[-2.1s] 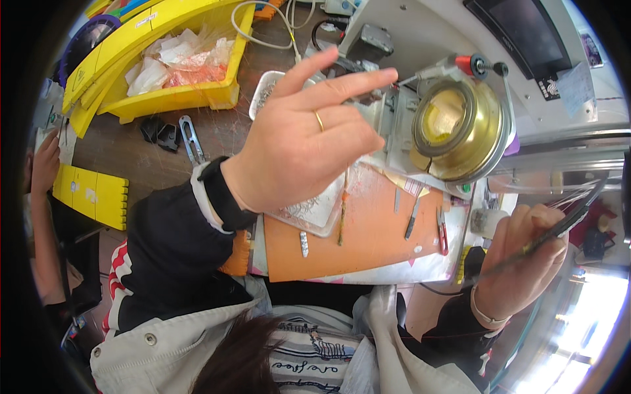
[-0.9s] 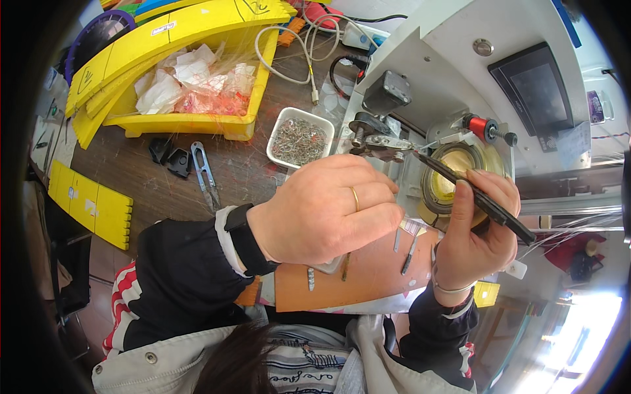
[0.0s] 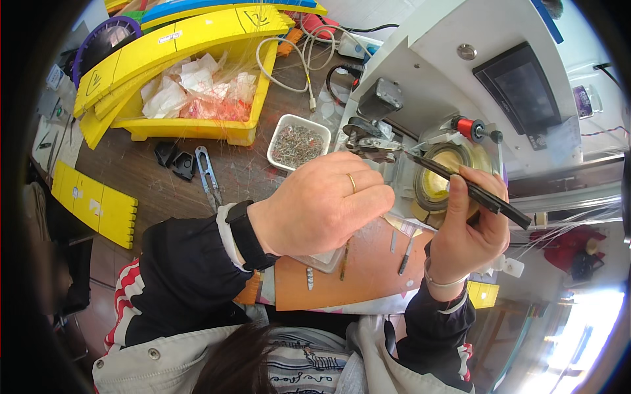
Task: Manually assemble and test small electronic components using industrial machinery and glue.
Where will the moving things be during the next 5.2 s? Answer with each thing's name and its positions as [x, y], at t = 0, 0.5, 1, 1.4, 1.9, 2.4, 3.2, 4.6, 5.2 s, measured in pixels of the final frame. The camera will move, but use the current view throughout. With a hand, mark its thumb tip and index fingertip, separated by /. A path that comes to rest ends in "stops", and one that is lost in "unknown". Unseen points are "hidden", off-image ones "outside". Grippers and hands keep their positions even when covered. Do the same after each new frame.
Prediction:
black tweezers: [471, 188] [523, 254] [430, 289] [394, 271] [388, 268] [381, 266] stops
left hand: [362, 213]/[381, 206] [364, 226]/[384, 216] [365, 221]/[373, 215] [329, 246]/[346, 247] [132, 86]/[138, 76] [148, 74]/[159, 66] [136, 94]/[141, 61] [165, 71]/[167, 70] [134, 112]/[133, 94]
right hand: [447, 177]/[462, 171] [532, 265]/[534, 244] [420, 281]/[427, 273] [390, 269]/[393, 254] [390, 267]/[389, 250] [391, 264]/[392, 249] [386, 264]/[390, 252] stops

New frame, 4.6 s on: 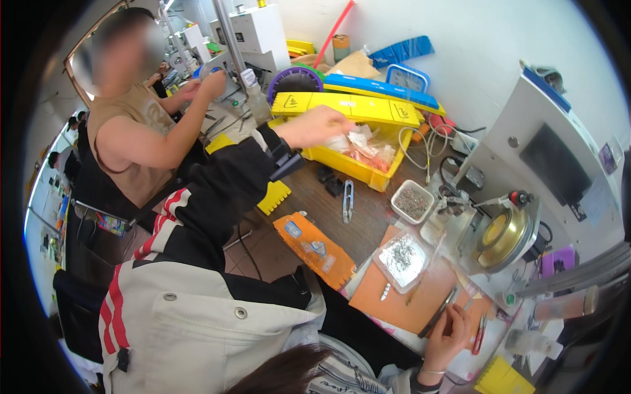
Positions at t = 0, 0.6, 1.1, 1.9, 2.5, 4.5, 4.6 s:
red thread snips: [479, 334] [479, 334] [479, 334] [479, 334] [512, 320] [465, 247] [465, 248]
left hand: [343, 124]/[341, 124] [317, 138]/[319, 128] [356, 175]/[374, 170] [463, 188]/[475, 190] [460, 192]/[467, 185] [473, 202]/[464, 200] [473, 203]/[463, 201]
right hand: [446, 316]/[449, 309] [447, 311]/[452, 307] [448, 314]/[453, 306] [462, 328]/[474, 317] [494, 339]/[496, 337] [480, 230]/[460, 232] [479, 230]/[460, 233]

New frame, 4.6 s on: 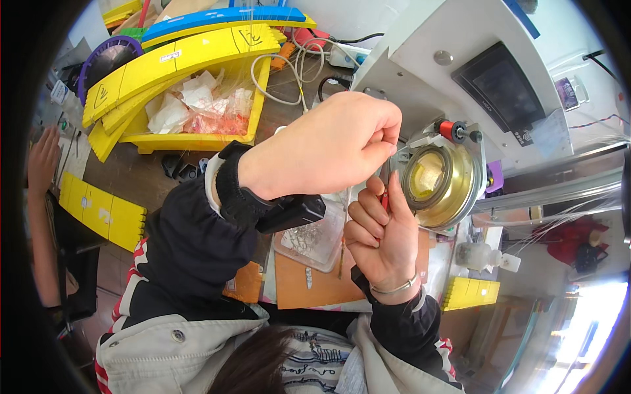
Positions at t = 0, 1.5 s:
red thread snips: [385, 195] [438, 262]
left hand: [390, 147]/[375, 147] [155, 114]/[166, 75]
right hand: [400, 172]/[379, 187] [437, 259]/[447, 241]

